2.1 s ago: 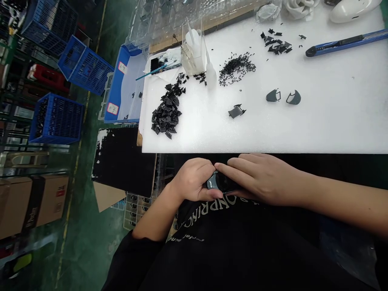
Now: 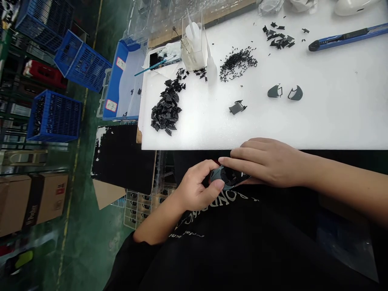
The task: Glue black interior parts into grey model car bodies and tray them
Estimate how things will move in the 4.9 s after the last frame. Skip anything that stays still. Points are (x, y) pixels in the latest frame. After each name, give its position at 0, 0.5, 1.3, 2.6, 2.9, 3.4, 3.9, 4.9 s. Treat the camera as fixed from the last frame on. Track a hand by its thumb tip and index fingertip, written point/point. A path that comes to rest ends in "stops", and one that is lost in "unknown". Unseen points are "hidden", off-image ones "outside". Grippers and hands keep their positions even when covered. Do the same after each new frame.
grey model car body: (227, 176) (245, 171) (253, 173) (243, 165) (241, 167) (246, 168) (243, 165) (238, 164)
left hand: (224, 183)/(220, 178) (241, 179)/(239, 174) (256, 190)/(249, 179) (241, 166)/(239, 153) (237, 166)/(236, 154) (241, 162)/(246, 155) (228, 158)/(235, 144) (229, 157)/(234, 144)
right hand: (240, 182)/(220, 160) (246, 155)/(231, 152) (251, 155)/(239, 156) (226, 188)/(230, 183) (226, 191)/(232, 187) (223, 189)/(230, 192) (229, 184)/(229, 183) (225, 182)/(231, 185)

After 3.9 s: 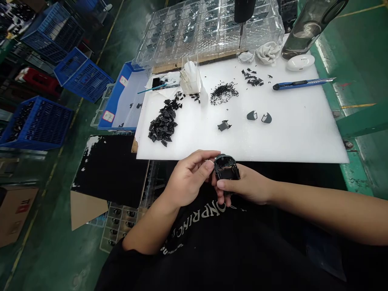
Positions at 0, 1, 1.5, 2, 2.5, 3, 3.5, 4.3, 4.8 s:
grey model car body: (226, 171) (222, 170) (222, 171) (222, 172) (223, 172) (223, 172) (222, 170) (225, 165) (217, 170)
left hand: (214, 164)/(220, 153) (216, 165)/(219, 154) (215, 169)/(218, 154) (214, 170)/(215, 153) (216, 171)/(217, 151) (214, 171)/(212, 148) (214, 167)/(218, 154) unknown
right hand: (215, 187)/(216, 187) (212, 185)/(217, 190) (211, 185)/(217, 192) (211, 185)/(216, 191) (212, 187)/(217, 190) (212, 187)/(217, 189) (212, 187)/(219, 190) (219, 180)/(224, 168) (232, 163)/(229, 162)

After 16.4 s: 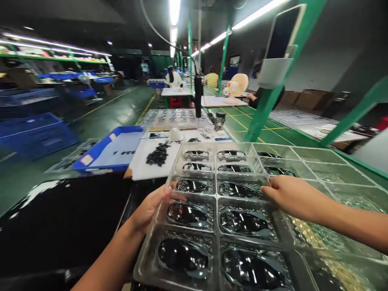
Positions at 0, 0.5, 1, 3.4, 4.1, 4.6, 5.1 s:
clear plastic tray of car bodies: (261, 212) (112, 243) outside (64, 210) (71, 208) stops
grey model car body: hidden hidden hidden (94, 249) (92, 247) (120, 210) (148, 173)
right hand: (264, 187)/(276, 201) (123, 206)/(129, 213) outside (118, 198)/(120, 197) (163, 202)/(172, 205) (189, 195)/(189, 199) (191, 169)/(185, 158)

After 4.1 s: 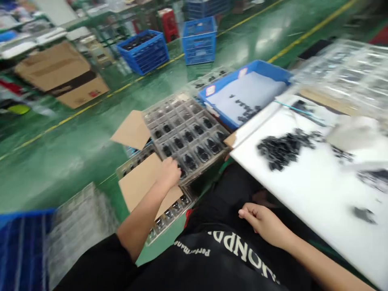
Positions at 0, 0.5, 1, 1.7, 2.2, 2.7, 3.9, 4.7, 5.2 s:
grey model car body: (180, 170) (205, 177) (264, 192) outside outside outside outside outside outside
black interior part: (364, 214) (364, 214) (364, 214) (356, 218) (338, 182) (334, 182) (326, 186) (327, 183) (341, 186)
right hand: (239, 208)/(244, 220) (280, 256)/(273, 258) (353, 277)/(363, 243) outside outside outside outside outside outside

